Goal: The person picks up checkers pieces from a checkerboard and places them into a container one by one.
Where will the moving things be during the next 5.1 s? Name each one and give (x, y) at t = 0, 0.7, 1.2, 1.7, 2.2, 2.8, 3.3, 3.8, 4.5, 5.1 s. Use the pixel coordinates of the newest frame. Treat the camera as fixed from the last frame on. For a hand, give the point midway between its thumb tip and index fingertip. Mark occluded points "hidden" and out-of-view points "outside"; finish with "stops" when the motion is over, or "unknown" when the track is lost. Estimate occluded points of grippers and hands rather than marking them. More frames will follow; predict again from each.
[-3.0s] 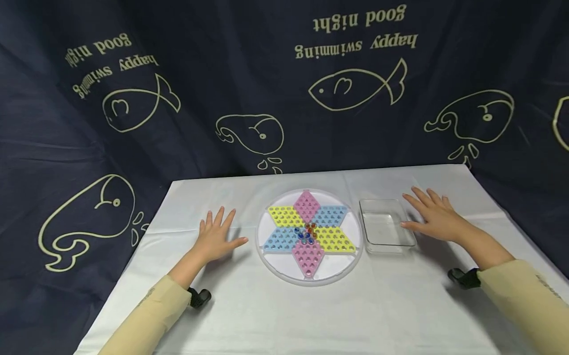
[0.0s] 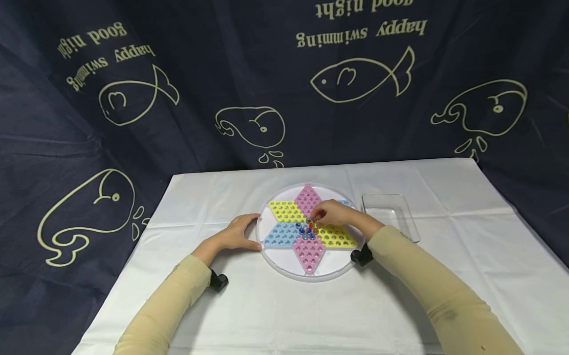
red glass marble: (314, 221) (314, 221) (315, 215) (320, 202) (330, 190) (354, 182) (370, 179) (384, 182) (390, 188) (389, 193)
right hand: (320, 223) (321, 224) (321, 219) (324, 206) (334, 193) (357, 185) (373, 182) (387, 184) (394, 191) (394, 196)

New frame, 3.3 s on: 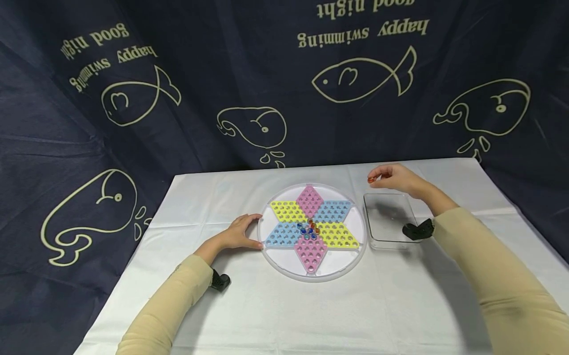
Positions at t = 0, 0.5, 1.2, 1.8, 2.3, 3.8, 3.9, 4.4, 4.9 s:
red glass marble: (372, 179) (386, 182) (392, 188) (391, 193) (391, 195) hidden hidden hidden hidden
right hand: (375, 182) (389, 184) (395, 192) (396, 196) (395, 198) (369, 195) (363, 195) (340, 197) (327, 200)

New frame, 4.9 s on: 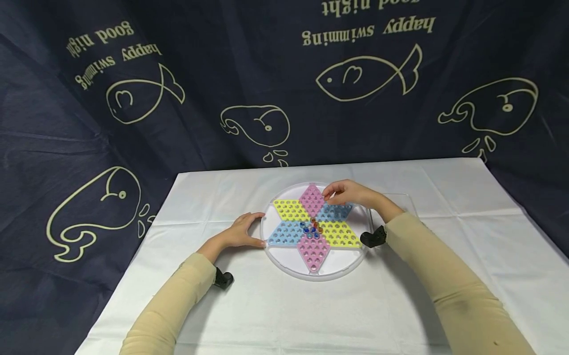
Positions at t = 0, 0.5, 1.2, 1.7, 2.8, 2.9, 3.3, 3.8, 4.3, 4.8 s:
red glass marble: (314, 220) (314, 220) (313, 219) (312, 219) (317, 211) (318, 209) (323, 201) (342, 192) (366, 188) (383, 188)
right hand: (330, 200) (320, 208) (317, 219) (317, 220) (323, 215) (324, 213) (328, 205) (347, 194) (369, 190) (386, 191)

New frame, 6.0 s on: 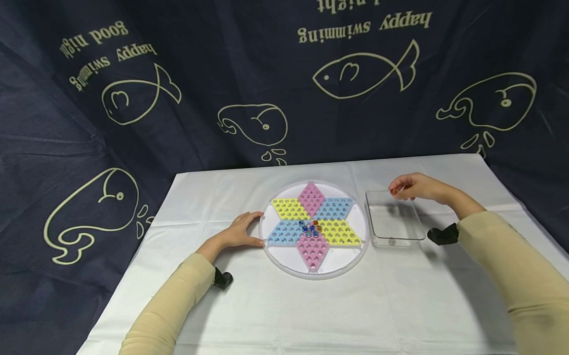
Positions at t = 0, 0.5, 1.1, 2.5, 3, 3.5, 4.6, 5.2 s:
red glass marble: (393, 191) (376, 240) stops
red glass marble: (318, 228) (318, 228) (318, 228) (318, 228) (318, 228) (319, 227) (321, 221) (333, 206)
right hand: (398, 194) (397, 195) (383, 193) (330, 220) (327, 229) (324, 233) (327, 226) (338, 210)

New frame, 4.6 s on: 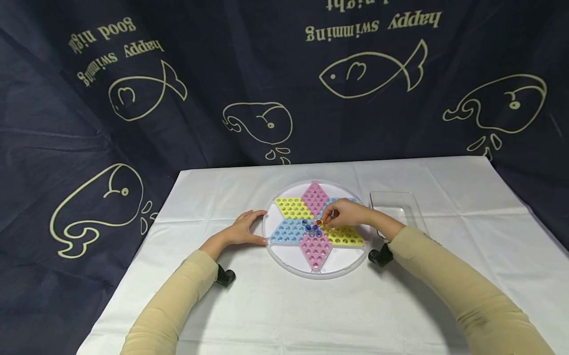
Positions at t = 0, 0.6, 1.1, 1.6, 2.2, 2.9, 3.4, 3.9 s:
red glass marble: (325, 221) (337, 206) (356, 196) (370, 194) (389, 190) (399, 194) (382, 220) (382, 220)
right hand: (331, 226) (342, 210) (361, 201) (377, 197) (392, 193) (403, 196) (405, 199) (388, 195)

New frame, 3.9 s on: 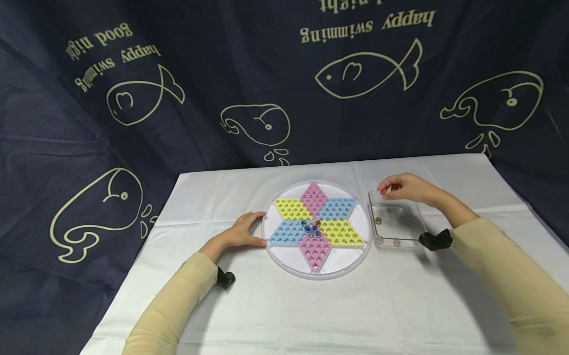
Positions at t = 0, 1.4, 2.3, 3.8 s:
right hand: (386, 195) (327, 212) (322, 226) (325, 218)

